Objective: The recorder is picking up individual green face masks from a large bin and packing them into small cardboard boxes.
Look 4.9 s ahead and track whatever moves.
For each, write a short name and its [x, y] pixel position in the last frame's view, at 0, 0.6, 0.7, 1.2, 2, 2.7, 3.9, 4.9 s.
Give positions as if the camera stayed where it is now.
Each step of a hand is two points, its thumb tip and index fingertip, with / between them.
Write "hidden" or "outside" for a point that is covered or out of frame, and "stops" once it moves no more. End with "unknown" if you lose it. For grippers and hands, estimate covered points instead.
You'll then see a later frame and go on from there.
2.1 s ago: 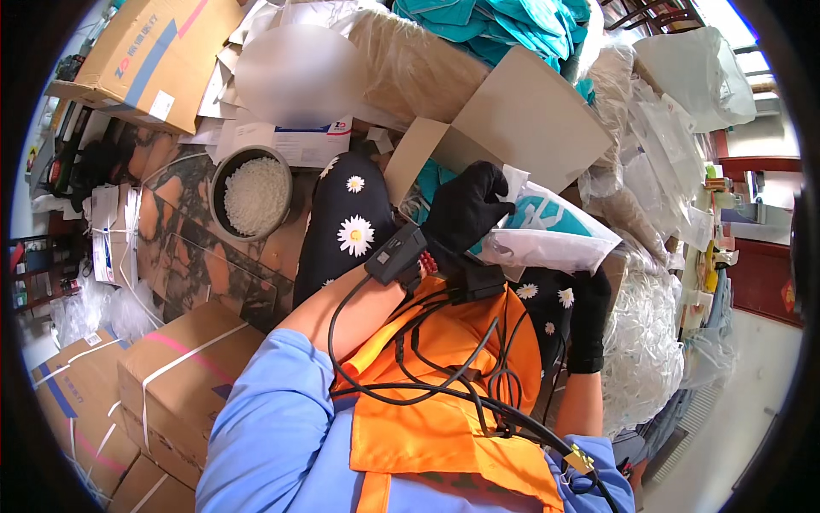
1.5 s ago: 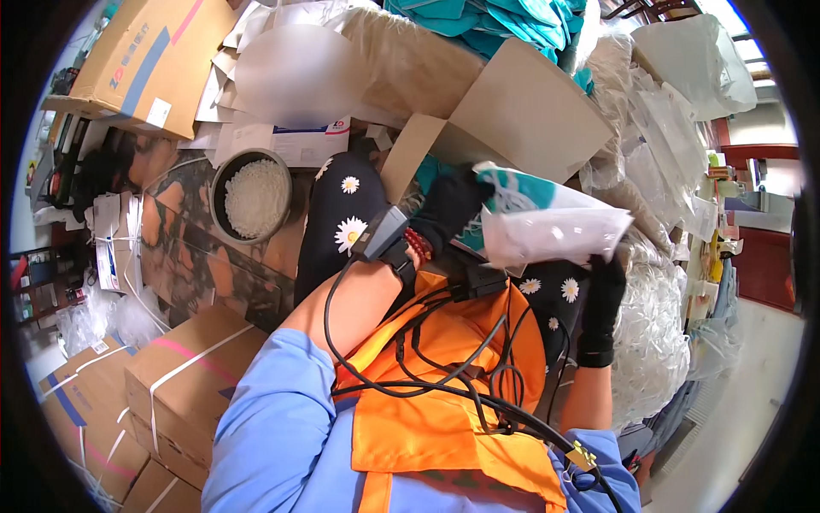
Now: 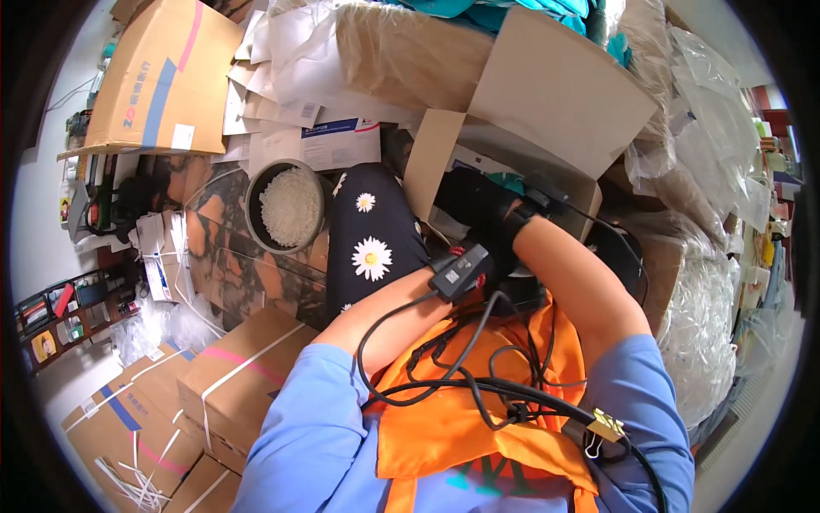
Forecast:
bunch of white plastic mask packets: [466, 164] [476, 186] [483, 185] [536, 196] [516, 222] [514, 240] [529, 239] [523, 246]
left hand: [523, 260]/[527, 241] [512, 263]/[513, 251] [513, 259]/[513, 247] [518, 228]/[525, 211] [493, 196]/[496, 180] [516, 219]/[514, 205] [525, 209]/[523, 195] [538, 216]/[532, 201]
right hand: [450, 200]/[440, 192] [458, 189]/[453, 183] [466, 196]/[459, 192] [552, 219]/[549, 208] [527, 214]/[528, 197] [517, 235]/[513, 214] [539, 221]/[545, 215] [539, 229]/[544, 221]

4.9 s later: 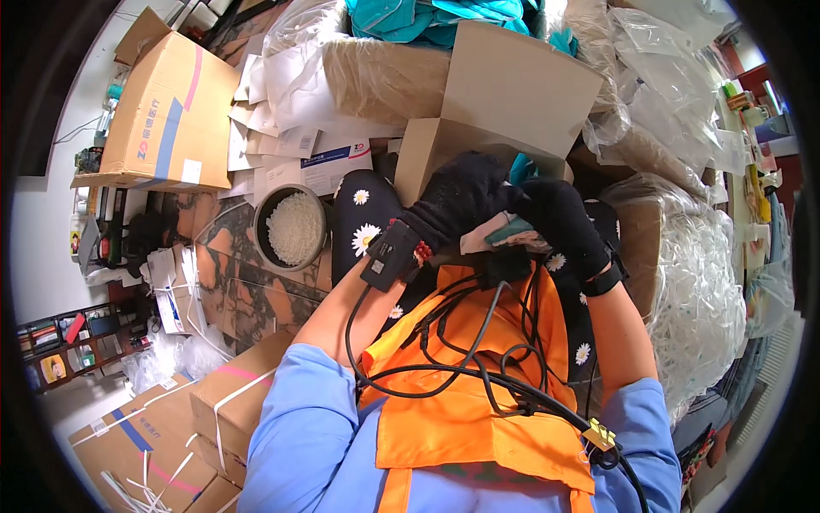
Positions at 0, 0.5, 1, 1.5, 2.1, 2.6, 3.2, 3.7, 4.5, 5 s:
bunch of white plastic mask packets: [507, 231] [499, 232] [515, 217] [531, 189] [556, 174] [559, 179] [701, 181] [566, 185] [538, 195] [565, 178]
teal face mask with white straps: hidden hidden hidden [531, 198] [551, 179] [557, 187] [703, 190] [562, 192] [532, 206] [559, 181]
left hand: [509, 192]/[502, 181] [494, 201]/[489, 186] [488, 168]/[479, 136] [496, 205]/[499, 189] [473, 180]/[472, 177] [456, 201]/[451, 197] [454, 203]/[448, 197] [503, 192]/[502, 180] [498, 194]/[517, 182] [500, 183]/[501, 175]
right hand: [512, 203]/[518, 198] [508, 222]/[511, 216] [529, 203]/[531, 194] [568, 201]/[575, 160] [594, 195]/[596, 193] [622, 196]/[620, 182] [709, 242]/[724, 211] [617, 200]/[615, 182] [587, 203]/[587, 202] [608, 199]/[609, 191]

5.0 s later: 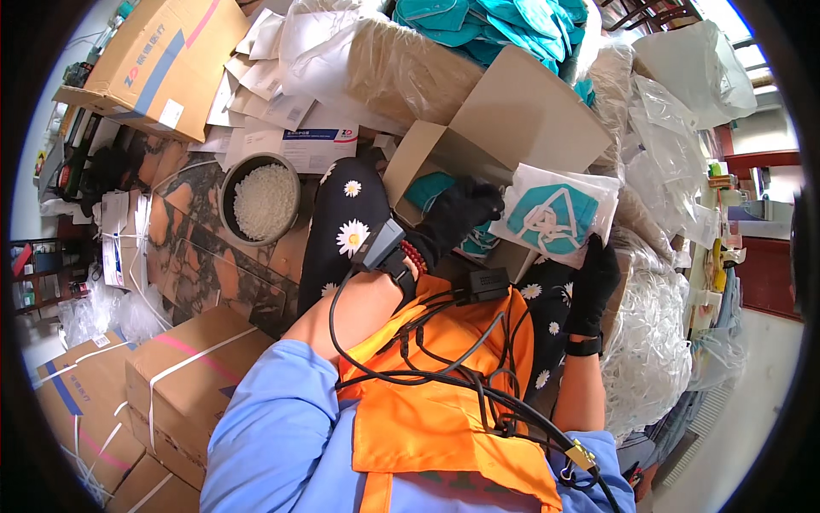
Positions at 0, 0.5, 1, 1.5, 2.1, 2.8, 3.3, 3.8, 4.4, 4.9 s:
bunch of white plastic mask packets: [555, 215] [542, 216] [537, 223] [537, 232] [550, 236] [545, 234] [639, 236] [682, 181] [650, 152] hidden
teal face mask with white straps: [552, 218] [531, 218] [529, 222] [503, 229] [437, 191] [437, 191] hidden hidden hidden hidden
teal face mask with white straps: hidden hidden hidden hidden [544, 222] [541, 219] [487, 189] [476, 218] stops
left hand: [494, 205]/[496, 198] [490, 207]/[487, 198] [493, 214]/[492, 209] [482, 209]/[473, 196] [504, 223]/[508, 207] [501, 217]/[505, 204] [466, 195]/[459, 185] [444, 209]/[439, 192] [448, 209]/[446, 186] [445, 233]/[446, 217]
right hand: [589, 243]/[590, 236] [570, 243]/[571, 237] [566, 246]/[562, 243] [568, 258]/[569, 251] [581, 265]/[583, 251] [571, 262]/[575, 246] [642, 272]/[649, 263] [708, 207]/[713, 213] [602, 193]/[608, 150] [627, 180]/[627, 147]

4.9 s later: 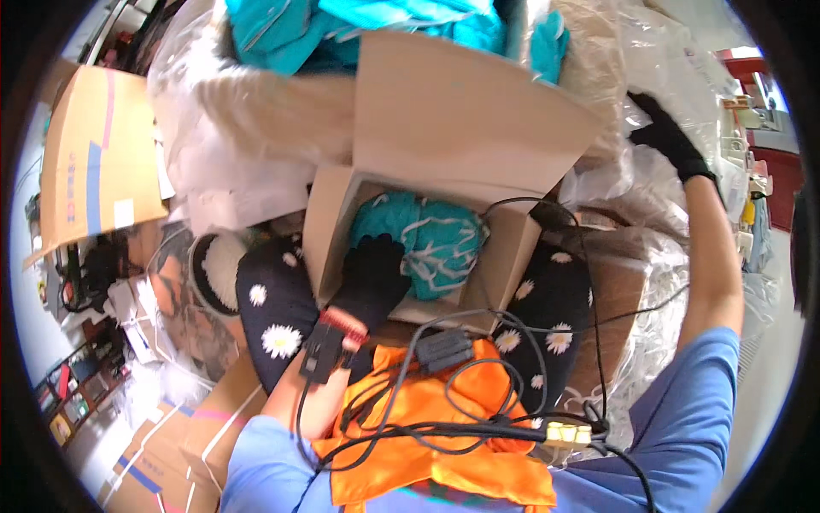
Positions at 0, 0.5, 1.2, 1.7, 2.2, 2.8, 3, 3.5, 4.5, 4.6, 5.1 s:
bunch of white plastic mask packets: hidden hidden [452, 277] [446, 275] [428, 279] [399, 329] [398, 331] [385, 318] [454, 276] [459, 276] [472, 281]
bunch of teal face masks: hidden hidden hidden hidden hidden hidden hidden hidden [471, 245] [476, 246] [486, 255]
left hand: [404, 273]/[403, 252] [413, 289]/[407, 283] [418, 278]/[416, 269] [411, 254]/[412, 236] [411, 251]/[406, 234] [412, 268]/[416, 249] [419, 272]/[419, 249] [401, 224]/[400, 218] [405, 233]/[400, 228] [408, 234]/[403, 229] [419, 243]/[426, 225]
right hand: [635, 139]/[629, 92] [546, 242]/[547, 232] [466, 237]/[469, 223] [453, 265]/[459, 246] [452, 252]/[451, 222] [415, 276]/[419, 263] [413, 285]/[414, 273] [410, 335]/[415, 333] [514, 286]/[517, 262] [512, 286]/[516, 264] [524, 281]/[523, 269]

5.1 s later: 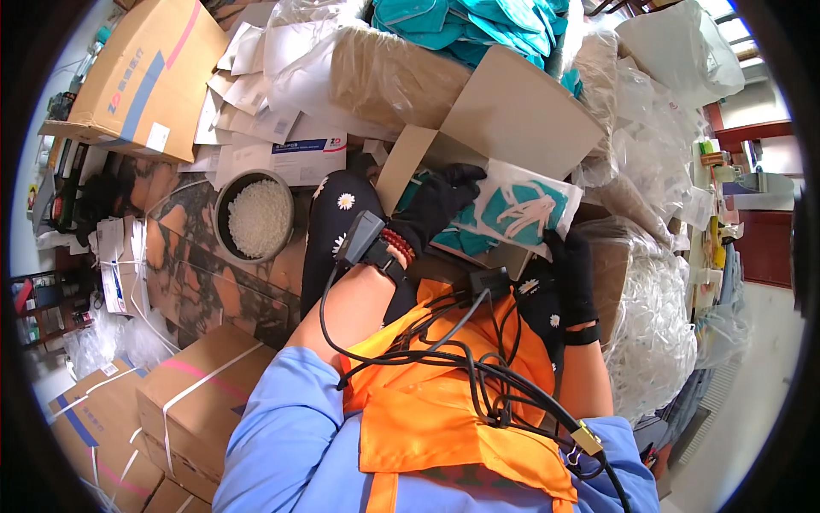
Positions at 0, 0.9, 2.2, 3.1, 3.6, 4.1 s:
bunch of white plastic mask packets: [525, 208] [513, 216] [656, 187] hidden hidden hidden
bunch of teal face masks: [523, 210] [509, 216] [467, 203] [445, 212] [448, 206] [507, 189]
left hand: [479, 192]/[483, 183] [489, 213]/[488, 200] [453, 200]/[446, 187] [441, 233]/[445, 223] [459, 239]/[463, 229] [465, 193]/[472, 176]
right hand: [547, 235]/[545, 230] [536, 237]/[535, 239] [661, 241]/[672, 222] [476, 182]/[477, 176] [494, 187]/[498, 186] [544, 200]/[543, 190]

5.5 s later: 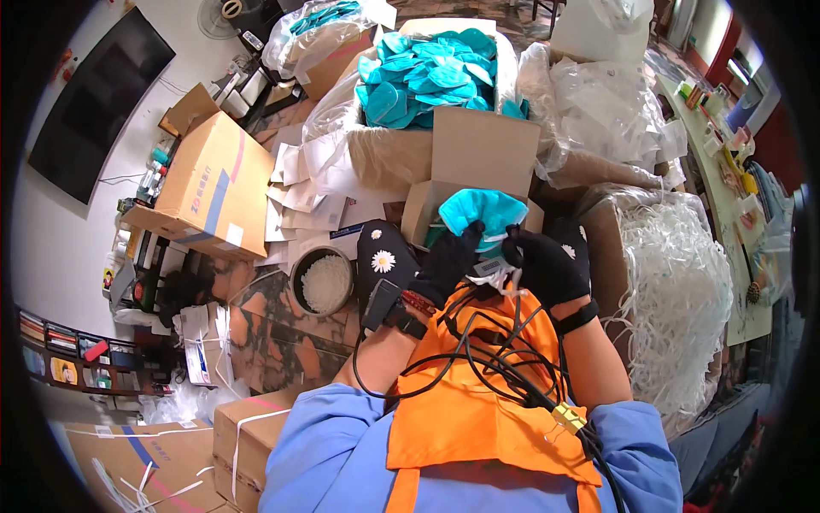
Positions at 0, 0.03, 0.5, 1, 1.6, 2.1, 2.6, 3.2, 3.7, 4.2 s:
bunch of teal face masks: [482, 213] [478, 214] [478, 216] [485, 207] [501, 222] [552, 232] [533, 205] [502, 208] [509, 229] [510, 234]
bunch of white elastic straps: [495, 273] [492, 272] [490, 269] [500, 255] [533, 254] [534, 258] [536, 261] [507, 270] [540, 247] [675, 187]
left hand: [478, 233]/[477, 226] [476, 233]/[475, 225] [477, 225]/[486, 224] [494, 231]/[489, 226] [518, 249]/[515, 239] [536, 239]/[559, 241] [484, 220]/[504, 215] [502, 219]/[502, 224] [515, 242]/[512, 237] [518, 250]/[515, 244]
right hand: [510, 257]/[505, 242] [512, 258]/[505, 240] [506, 251]/[497, 248] [529, 239]/[514, 235] [535, 249]/[540, 230] [572, 231]/[568, 227] [558, 208]/[546, 206] [518, 245]/[511, 248] [540, 236]/[539, 227] [659, 185]/[660, 179]

